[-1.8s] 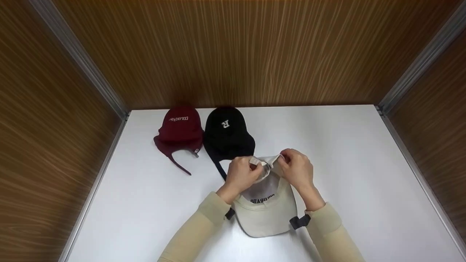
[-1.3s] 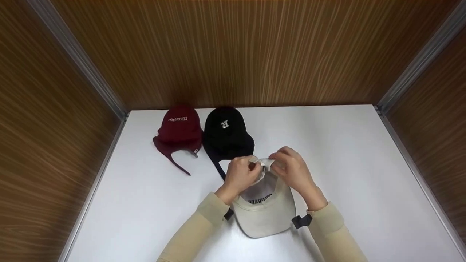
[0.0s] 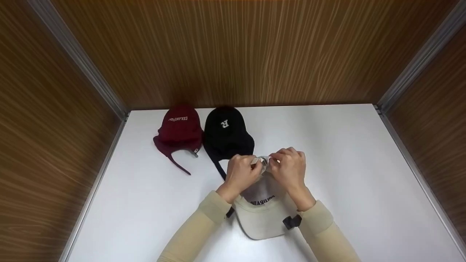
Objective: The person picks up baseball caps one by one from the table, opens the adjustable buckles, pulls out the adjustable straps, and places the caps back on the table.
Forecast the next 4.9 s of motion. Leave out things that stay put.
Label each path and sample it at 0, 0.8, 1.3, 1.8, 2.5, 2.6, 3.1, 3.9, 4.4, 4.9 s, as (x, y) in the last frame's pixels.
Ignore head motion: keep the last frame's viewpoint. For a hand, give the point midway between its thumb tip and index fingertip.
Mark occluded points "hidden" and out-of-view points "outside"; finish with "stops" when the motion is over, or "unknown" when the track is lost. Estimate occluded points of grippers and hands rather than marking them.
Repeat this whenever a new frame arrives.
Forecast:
left hand: (260, 163) (261, 163) (265, 169) (264, 164) (260, 166) (259, 166) (254, 163) (251, 165) (252, 164) (246, 157)
right hand: (277, 155) (279, 154) (271, 158) (270, 162) (280, 153) (281, 153) (288, 150) (288, 151) (287, 153) (294, 160)

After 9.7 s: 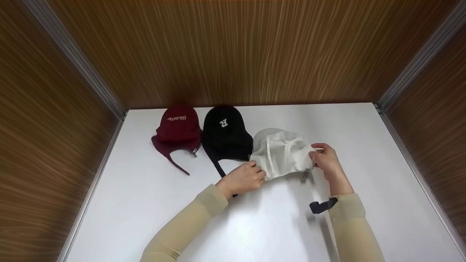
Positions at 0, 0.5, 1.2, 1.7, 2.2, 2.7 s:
cream baseball cap: (282, 154) (280, 152) (279, 144) (277, 142) (277, 141) (277, 138)
left hand: (263, 176) (261, 173) (262, 163) (271, 172) (271, 173) (270, 169)
right hand: (315, 147) (312, 148) (312, 142) (307, 138) (297, 137) (297, 135)

